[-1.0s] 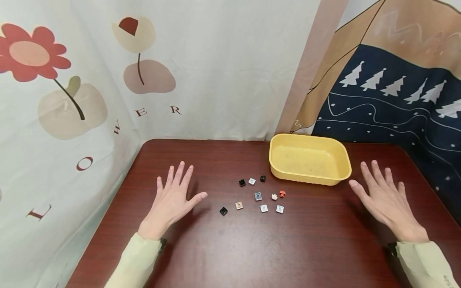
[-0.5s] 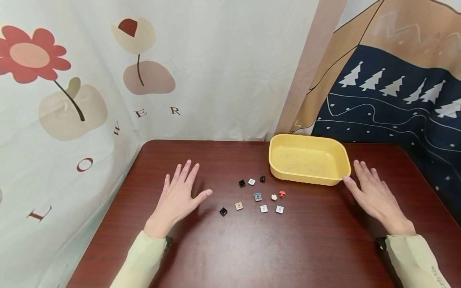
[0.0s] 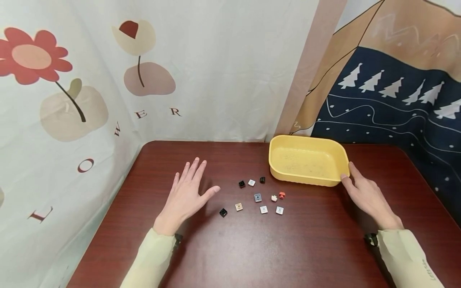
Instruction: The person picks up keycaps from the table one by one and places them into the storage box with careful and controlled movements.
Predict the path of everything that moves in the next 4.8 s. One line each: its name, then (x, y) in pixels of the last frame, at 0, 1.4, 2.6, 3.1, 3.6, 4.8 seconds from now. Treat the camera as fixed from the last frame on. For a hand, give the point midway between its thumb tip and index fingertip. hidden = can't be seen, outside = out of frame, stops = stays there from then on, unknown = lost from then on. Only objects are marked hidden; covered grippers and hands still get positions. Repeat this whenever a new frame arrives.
yellow plastic storage box: (308, 161) (277, 158) stops
left hand: (205, 174) (236, 156) unknown
right hand: (341, 167) (308, 161) (296, 179) (275, 204) (268, 214) (271, 217)

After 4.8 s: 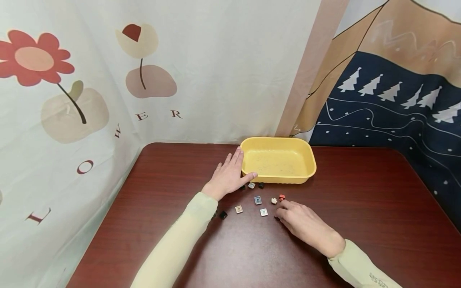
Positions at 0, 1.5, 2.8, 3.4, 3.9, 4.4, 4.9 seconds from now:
white square keycap: hidden (295, 178) (293, 164) hidden hidden (290, 168) (290, 168)
right hand: (271, 219) (286, 181) (283, 165) (281, 165) (281, 163) (288, 161) (284, 183)

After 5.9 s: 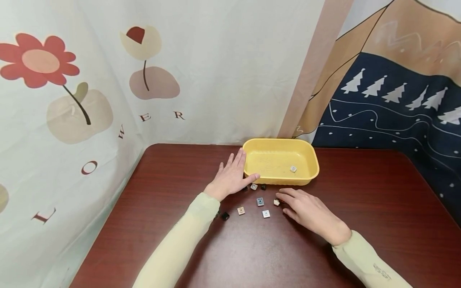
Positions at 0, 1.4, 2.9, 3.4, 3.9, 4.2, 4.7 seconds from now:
right hand: (274, 203) (281, 208) (289, 173) (290, 163) (288, 161) (287, 161) (283, 163)

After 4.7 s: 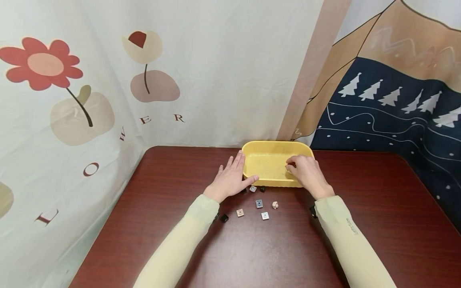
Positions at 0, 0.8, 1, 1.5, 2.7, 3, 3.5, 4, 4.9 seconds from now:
right hand: (281, 165) (282, 167) (282, 168) (282, 164) (277, 179) (274, 186) (266, 199) (264, 205) (265, 208)

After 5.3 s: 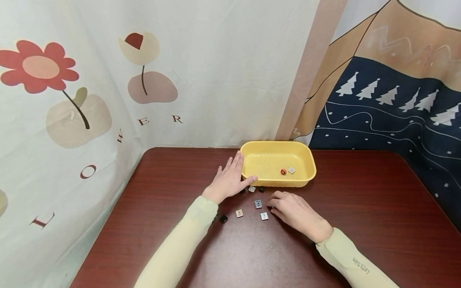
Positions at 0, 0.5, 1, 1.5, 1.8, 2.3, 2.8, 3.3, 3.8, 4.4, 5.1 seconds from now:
right hand: (264, 210) (265, 209) (266, 208) (269, 205) (272, 200) (276, 186) (284, 174) (282, 168) stops

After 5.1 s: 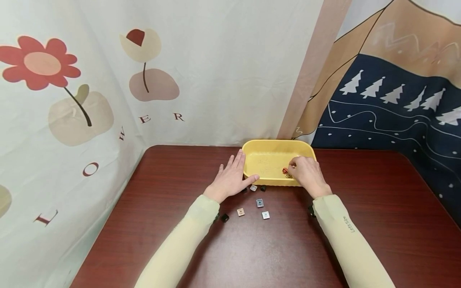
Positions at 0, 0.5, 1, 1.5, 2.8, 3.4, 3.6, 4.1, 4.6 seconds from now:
right hand: (285, 168) (284, 162) (280, 168) (276, 179) (256, 209) (253, 219) (254, 221) (256, 223) (258, 222)

